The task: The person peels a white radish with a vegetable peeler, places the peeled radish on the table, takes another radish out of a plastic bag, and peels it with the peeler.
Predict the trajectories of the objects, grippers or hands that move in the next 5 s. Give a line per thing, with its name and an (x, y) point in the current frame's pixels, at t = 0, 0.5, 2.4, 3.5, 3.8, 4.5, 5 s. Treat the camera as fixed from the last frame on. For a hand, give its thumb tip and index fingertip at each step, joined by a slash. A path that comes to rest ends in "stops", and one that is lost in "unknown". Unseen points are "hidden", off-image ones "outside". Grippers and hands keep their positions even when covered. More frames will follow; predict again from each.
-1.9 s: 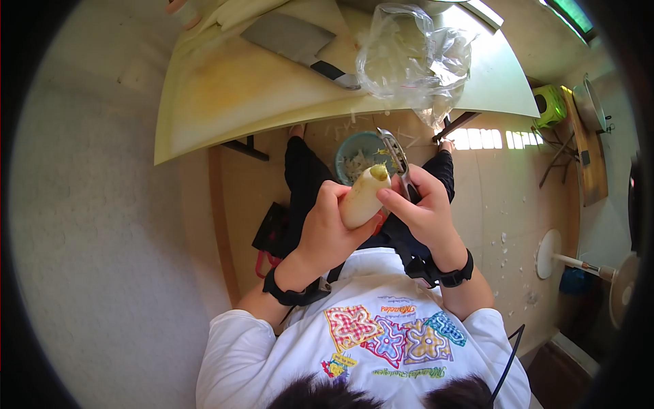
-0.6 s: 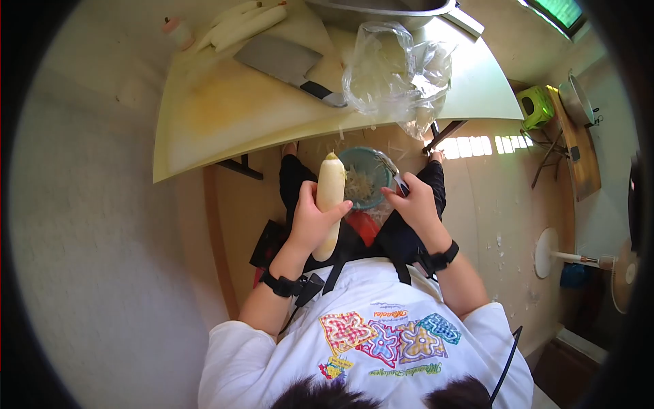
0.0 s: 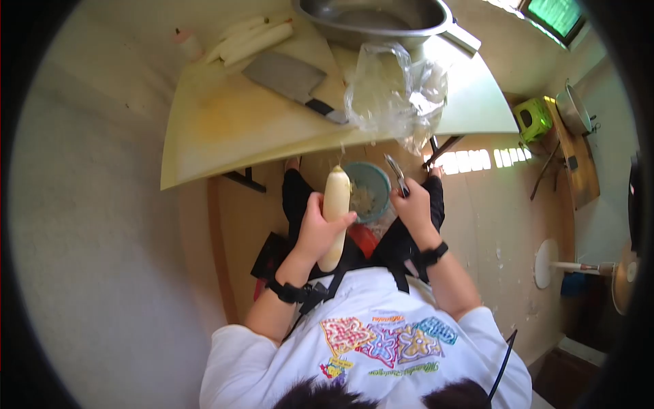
white radish: (334, 217) (336, 218) (340, 223) (364, 220) (351, 217) (343, 217) (351, 219)
metal vegetable peeler: (398, 176) (390, 152) (397, 160) (394, 197) (394, 198) (389, 200) (387, 202)
left hand: (351, 214)/(332, 203) (358, 218)/(337, 204) (360, 224)/(341, 207) (376, 253)/(377, 185) (370, 246)/(369, 187) (362, 248)/(364, 181) (367, 252)/(369, 184)
right hand: (391, 185)/(400, 188) (383, 161)/(394, 163) (386, 168)/(398, 178) (372, 228)/(388, 227) (370, 229)/(388, 228) (366, 232)/(384, 230) (366, 231)/(382, 230)

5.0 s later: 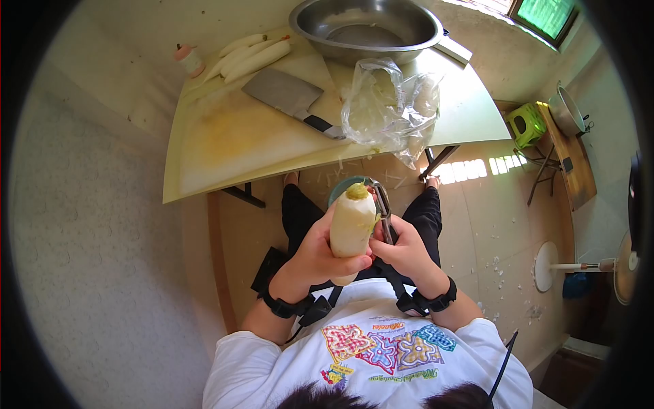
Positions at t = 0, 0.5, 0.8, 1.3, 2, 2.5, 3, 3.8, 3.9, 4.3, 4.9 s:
white radish: (350, 230) (348, 228) (352, 231) (348, 229) (349, 233) (348, 241) (341, 234) (343, 234) (343, 234) (340, 237) (339, 242)
metal vegetable peeler: (384, 213) (384, 212) (383, 211) (385, 212) (392, 198) (384, 199) (393, 194) (389, 200) (388, 202) (398, 193) (376, 200)
left hand: (367, 261)/(368, 196) (366, 258)/(365, 194) (368, 261)/(365, 195) (367, 255)/(362, 194) (365, 243)/(357, 204) (360, 256)/(360, 214) (354, 231)/(349, 207) (352, 226)/(357, 205) (353, 227)/(357, 205) (352, 231)/(351, 207) (352, 240)/(349, 212)
right hand: (365, 242)/(381, 240) (365, 241)/(380, 239) (364, 240)/(380, 239) (369, 235)/(385, 235) (367, 219)/(372, 216) (371, 219)/(376, 224) (384, 214)/(384, 203) (375, 218)/(380, 216) (373, 224)/(375, 222) (380, 212)/(380, 197) (367, 222)/(372, 218)

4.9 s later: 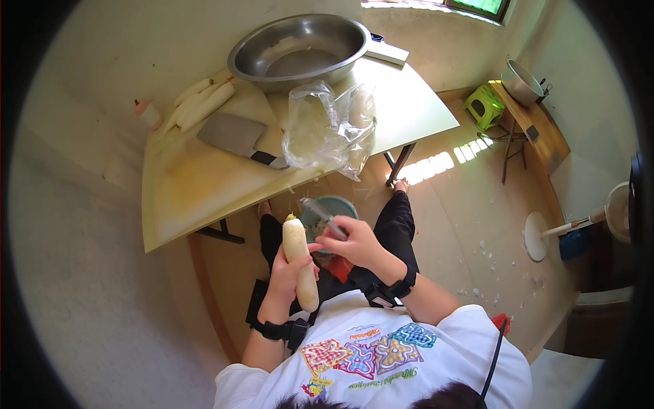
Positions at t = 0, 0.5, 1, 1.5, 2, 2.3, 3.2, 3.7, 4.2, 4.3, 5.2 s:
white radish: (299, 263) (309, 260) (305, 252) (305, 246) (305, 252) (307, 250) (301, 253) (298, 257) (294, 258) (294, 257) (295, 265)
metal vegetable peeler: (325, 218) (331, 216) (318, 214) (316, 211) (336, 204) (333, 218) (312, 237) (327, 235) (349, 206) (346, 208) (317, 249)
left hand: (309, 258)/(305, 233) (315, 248)/(307, 236) (301, 232)/(302, 233) (298, 227)/(307, 230) (302, 240)/(312, 233) (309, 245)/(307, 229) (315, 260)/(296, 236) (314, 267)/(294, 237) (309, 267)/(290, 238) (309, 266)/(291, 237) (307, 264)/(299, 246)
right hand: (320, 240)/(326, 235) (329, 232)/(330, 228) (326, 220)/(323, 223) (326, 217)/(323, 220) (342, 214)/(342, 210) (338, 229)/(339, 217) (327, 243)/(314, 229) (338, 243)/(328, 227) (356, 215)/(355, 201) (353, 220)/(350, 205) (332, 253)/(319, 241)

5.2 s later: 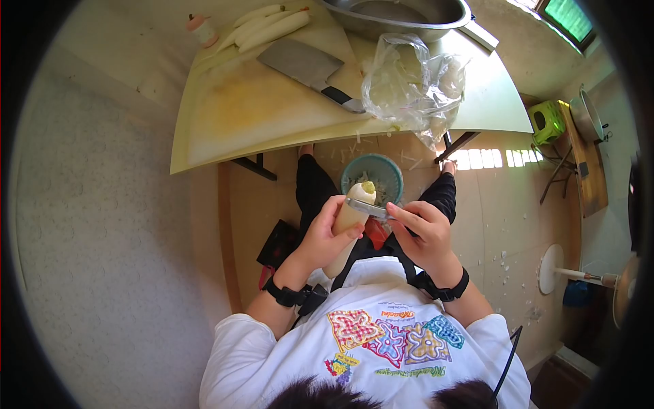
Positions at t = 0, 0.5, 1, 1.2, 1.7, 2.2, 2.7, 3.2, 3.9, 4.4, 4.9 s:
white radish: (348, 223) (350, 225) (350, 227) (338, 229) (344, 229) (341, 222) (346, 224) (346, 224) (353, 223) (356, 215) (375, 227)
metal vegetable peeler: (382, 213) (379, 209) (384, 204) (398, 194) (402, 207) (389, 207) (376, 216) (381, 214) (435, 164) (401, 198) (386, 180)
left hand: (363, 225)/(357, 203) (364, 227)/(359, 210) (362, 236)/(357, 213) (350, 231)/(346, 209) (348, 221)/(359, 202) (358, 226)/(347, 195) (364, 235)/(354, 207) (361, 239)/(353, 210) (362, 241)/(352, 215) (369, 230)/(368, 208) (381, 248)/(392, 243)
right hand: (395, 221)/(389, 206) (393, 218)/(388, 202) (394, 214)/(390, 195) (407, 207)/(405, 189) (410, 218)/(411, 197) (397, 219)/(395, 199) (390, 222)/(384, 206) (392, 221)/(387, 206) (435, 180)/(438, 162) (392, 222)/(392, 219) (382, 192)/(382, 207)

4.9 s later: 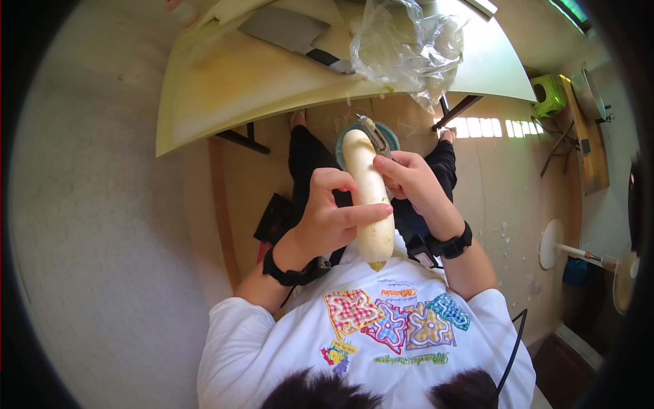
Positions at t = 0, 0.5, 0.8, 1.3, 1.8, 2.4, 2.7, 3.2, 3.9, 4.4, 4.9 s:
white radish: (369, 196) (373, 189) (369, 182) (350, 179) (337, 177) (343, 179) (344, 178) (346, 179) stops
metal vegetable peeler: (379, 144) (386, 142) (387, 136) (371, 142) (374, 220) (370, 222) (370, 220) (372, 217) stops
left hand: (376, 219)/(388, 213) (373, 214)/(392, 196) (365, 207)/(358, 154) (335, 166)/(356, 164) (319, 159)/(347, 163) (325, 159)/(350, 168) (326, 160)/(351, 171) (329, 162)/(354, 174) (330, 162)/(352, 172) (328, 163)/(353, 174) (330, 164)/(355, 176)
right hand: (375, 157)/(376, 174) (377, 163)/(373, 170) (376, 154)/(375, 161) (366, 162)/(362, 158) (381, 225)/(378, 209) (377, 228)/(372, 209) (375, 226)/(372, 209) (376, 225)/(377, 209) stops

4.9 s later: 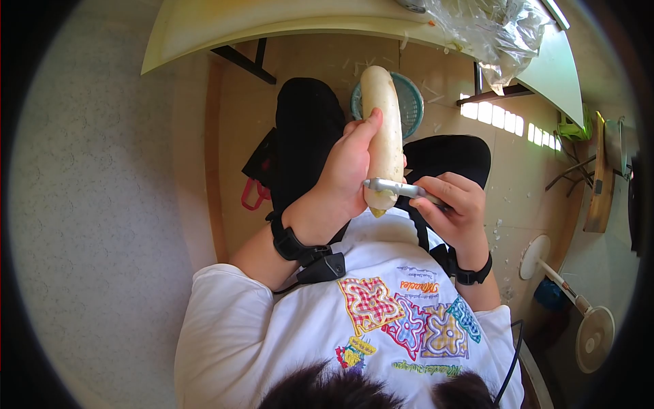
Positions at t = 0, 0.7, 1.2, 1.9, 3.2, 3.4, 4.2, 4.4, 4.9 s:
white radish: (384, 139) (381, 140) (388, 149) (386, 143) (397, 149) (397, 149) (398, 155) stops
metal vegetable peeler: (410, 190) (407, 189) (414, 178) (414, 181) (421, 175) (422, 174) (427, 165) stops
left hand: (369, 110)/(394, 133) (367, 111)/(389, 128) (376, 121)/(393, 135) (376, 115)/(395, 132) (367, 114)/(407, 132) (368, 114)/(409, 132) (375, 118)/(409, 141) (375, 119)/(412, 143) (378, 128)/(412, 147)
right hand: (412, 202)/(419, 185) (409, 200)/(417, 185) (416, 189)/(423, 175) (418, 195)/(426, 175) (428, 186)/(435, 169) (427, 186)/(436, 170) (433, 178)/(440, 162) stops

